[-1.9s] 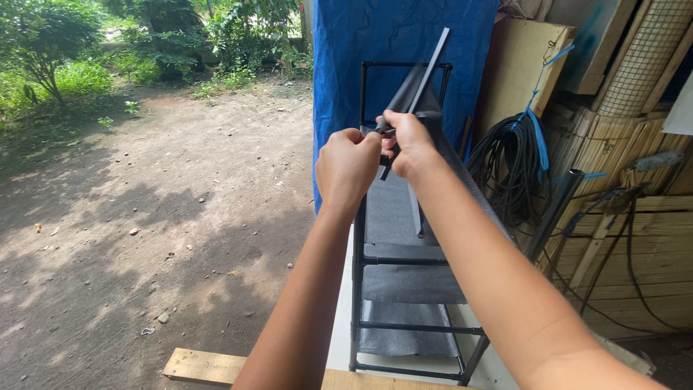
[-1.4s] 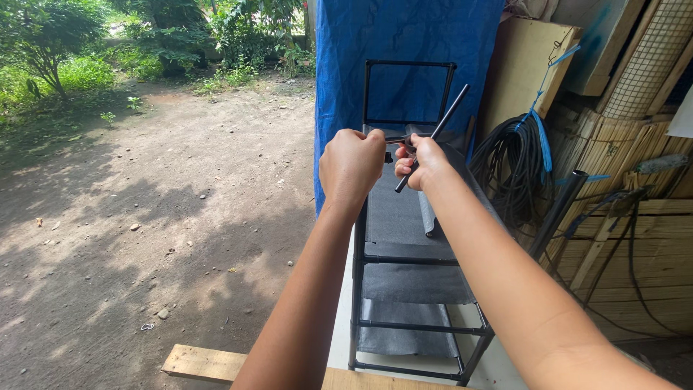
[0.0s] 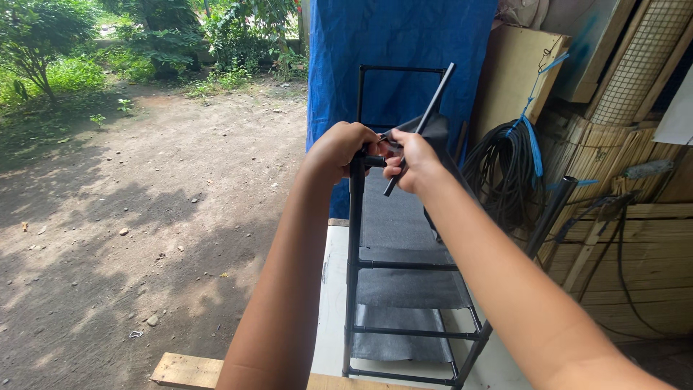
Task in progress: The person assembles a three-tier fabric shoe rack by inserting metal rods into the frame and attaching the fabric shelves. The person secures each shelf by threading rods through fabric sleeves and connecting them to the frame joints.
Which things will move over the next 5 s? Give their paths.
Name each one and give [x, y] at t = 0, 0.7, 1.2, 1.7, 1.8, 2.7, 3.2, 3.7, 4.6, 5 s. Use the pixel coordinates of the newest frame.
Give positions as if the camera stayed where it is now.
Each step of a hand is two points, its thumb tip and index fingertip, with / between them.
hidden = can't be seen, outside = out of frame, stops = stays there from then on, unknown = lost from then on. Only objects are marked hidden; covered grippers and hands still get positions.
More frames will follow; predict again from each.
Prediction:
black shoe rack with gray fabric tiers: [407, 251] [407, 251] [409, 251] [412, 250] [412, 250] [405, 258] [427, 246] [424, 257] [410, 206] [386, 215]
folded gray fabric shelf with rods: [431, 146] [422, 175] [414, 189] [422, 126] [413, 122] [406, 199] [369, 183] [400, 151] [509, 122] [607, 101]
short black metal rod: [420, 128] hidden hidden [444, 133] [434, 107] [409, 168] [365, 150] [399, 132] [545, 126] [603, 102]
left hand: [377, 140]/[374, 152] [373, 140]/[371, 151] [366, 126]/[376, 134] [421, 161]/[417, 165] [420, 164]/[417, 170] [373, 126]/[375, 152] [376, 121]/[385, 146] [322, 144]/[324, 155] [440, 169]/[446, 174] [458, 193]/[459, 197]
right hand: [396, 130]/[386, 141] [438, 173]/[449, 189] [423, 194]/[425, 200] [458, 93]/[405, 127] [432, 89]/[391, 120] [400, 218]/[407, 187] [345, 212]/[366, 192] [404, 189]/[401, 173] [551, 191]/[548, 167] [617, 176]/[643, 128]

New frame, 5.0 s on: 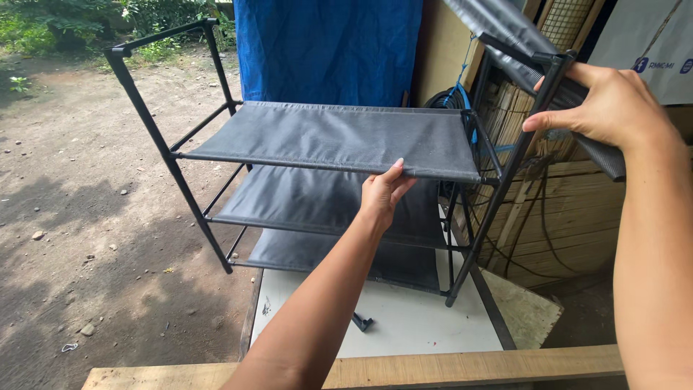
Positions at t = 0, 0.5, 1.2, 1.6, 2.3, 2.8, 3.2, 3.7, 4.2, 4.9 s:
black shoe rack with gray fabric tiers: [330, 190] [328, 203] [342, 211] [344, 205] [345, 202] [342, 198] [341, 193] [351, 187] [351, 200] [345, 198]
folded gray fabric shelf with rods: [525, 60] [503, 41] [356, 163] [358, 144] [368, 130] [367, 139] [366, 128] [376, 126] [363, 124] [351, 122]
short black metal rod: [522, 61] [526, 44] [353, 183] [360, 181] [371, 167] [364, 168] [363, 157] [366, 149] [367, 170] [355, 167]
black plastic corner connector: [363, 322] [363, 322] [363, 322] [363, 322] [363, 322] [363, 322] [359, 306] [354, 291] [299, 244] [197, 158]
left hand: [399, 161]/[401, 165] [389, 183]/[394, 187] [304, 174]/[319, 180] [202, 146]/[140, 150] [185, 154]/[185, 163] [249, 225]/[210, 226] [387, 311]/[382, 271] [357, 308]/[367, 295] [208, 195]/[160, 204] [192, 121]/[174, 116]
right hand: [535, 133]/[555, 85] [538, 93]/[530, 67] [370, 221]/[374, 181] [400, 185]/[385, 174] [406, 176]/[392, 162] [392, 184]/[383, 165] [391, 177]/[383, 154] [395, 173]/[389, 150] [402, 175]/[392, 166] [393, 179]/[381, 171]

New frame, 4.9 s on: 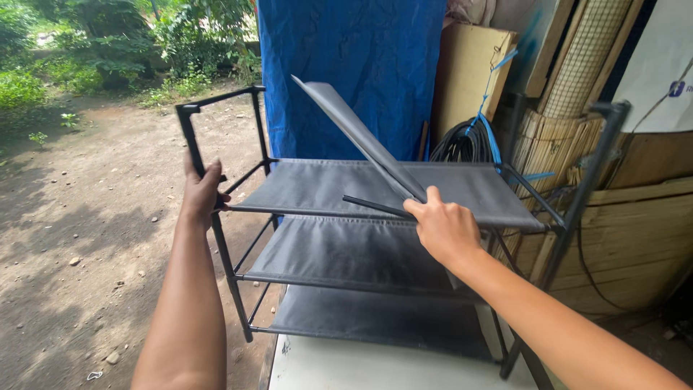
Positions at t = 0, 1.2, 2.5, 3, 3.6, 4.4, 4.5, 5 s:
folded gray fabric shelf with rods: [379, 163] [414, 200] [430, 195] [430, 195] [430, 195] [422, 208] stops
short black metal rod: [382, 207] [416, 189] hidden hidden hidden hidden hidden hidden
black plastic corner connector: [221, 198] hidden [425, 172] [452, 144] [485, 129] [553, 72] [553, 72] [552, 78]
left hand: [218, 162]/[202, 157] [248, 148]/[235, 182] [421, 155]/[427, 164] [442, 131]/[455, 137] [471, 116]/[482, 124] [496, 234]/[493, 204] stops
right hand: [424, 220]/[410, 211] [428, 208]/[436, 202] [580, 60]/[569, 69] [536, 96]/[550, 85] [491, 117]/[494, 123] [551, 74]/[564, 79] [550, 75]/[563, 78] [548, 81]/[554, 69]

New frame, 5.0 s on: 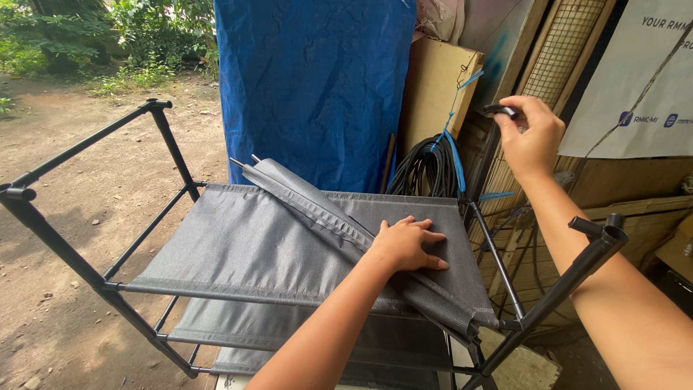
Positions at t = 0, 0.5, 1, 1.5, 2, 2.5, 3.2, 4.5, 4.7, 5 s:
black shoe rack with gray fabric tiers: [305, 290] [305, 290] [305, 290] [305, 290] [307, 292] [312, 291] [318, 296] [321, 300] [327, 291] [338, 295]
folded gray fabric shelf with rods: [363, 243] [359, 246] [357, 248] [357, 244] [356, 246] [355, 244] [366, 244] [366, 246] [370, 240] [385, 237]
black plastic corner connector: [501, 112] [503, 111] [496, 114] [493, 113] [491, 114] [493, 118] [493, 109] [497, 107] [503, 107] [517, 95]
left hand: [445, 271]/[442, 237] [452, 273]/[438, 269] [441, 266]/[434, 268] [440, 264]/[433, 268] [438, 263]/[432, 266] [435, 289]/[418, 247] [401, 307]/[427, 255] [364, 310]/[397, 252] [370, 297]/[401, 250] [391, 298]/[420, 247]
right hand: [500, 113]/[505, 101] [488, 133]/[503, 103] [481, 133]/[497, 103] [480, 133]/[499, 109] [504, 100]/[475, 117] [514, 105]/[489, 121] [526, 120]/[507, 138] [515, 103]/[485, 112] [519, 99]/[495, 109] [532, 92]/[509, 101]

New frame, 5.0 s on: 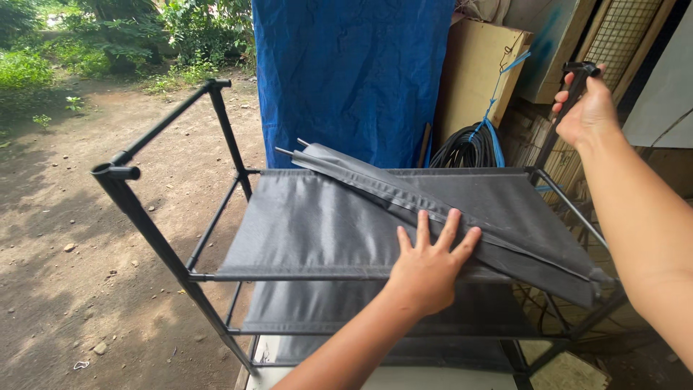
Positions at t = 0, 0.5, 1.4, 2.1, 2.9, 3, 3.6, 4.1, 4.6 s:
black shoe rack with gray fabric tiers: [390, 276] [393, 274] [368, 295] [368, 295] [383, 275] [384, 272] [387, 273] [382, 278] [395, 283]
short black metal rod: hidden hidden [446, 184] [465, 148] [469, 184] [466, 180] [473, 183] [472, 188] [433, 176]
black plastic corner connector: [581, 71] [580, 88] [588, 84] [588, 84] [593, 84] [589, 81] [586, 86] [595, 80] [536, 83]
left hand: [443, 281]/[476, 230] [449, 285]/[484, 235] [357, 175]/[355, 166] [463, 257]/[439, 226] [475, 224]/[482, 232] [474, 225]/[478, 231] [479, 229]/[481, 233] [477, 230]/[478, 231] [403, 235]/[395, 230]
right hand: [600, 67]/[572, 79] [602, 78]/[575, 96] [466, 198]/[475, 194] [484, 166]/[486, 176] [571, 71]/[623, 68] [562, 75]/[604, 76] [596, 75]/[588, 76] [573, 73]/[608, 59] outside

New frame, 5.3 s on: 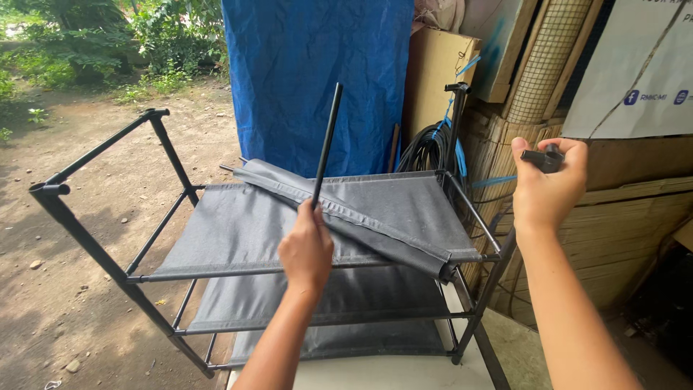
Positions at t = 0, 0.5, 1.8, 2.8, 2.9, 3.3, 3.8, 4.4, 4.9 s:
black shoe rack with gray fabric tiers: [323, 271] [314, 273] [313, 272] [312, 271] [309, 271] [312, 268] [308, 266] [294, 268] [303, 255]
short black metal rod: [326, 149] [424, 161] [485, 115] [489, 111] [486, 111] [485, 113] [472, 106] [488, 111] [492, 107]
left hand: [319, 211]/[315, 203] [426, 188]/[433, 192] [508, 125]/[497, 139] [513, 112]/[516, 130] [507, 114]/[512, 130] [505, 109]/[507, 124] [498, 104]/[493, 122] [425, 74]/[428, 87] [450, 77]/[456, 85]
right hand: [517, 143]/[545, 154] [526, 154]/[532, 145] [562, 139]/[515, 142] [545, 145]/[520, 159] [545, 146]/[526, 162] [547, 143]/[527, 160] [505, 115]/[514, 129] [519, 137]/[521, 144] [522, 127]/[528, 134]

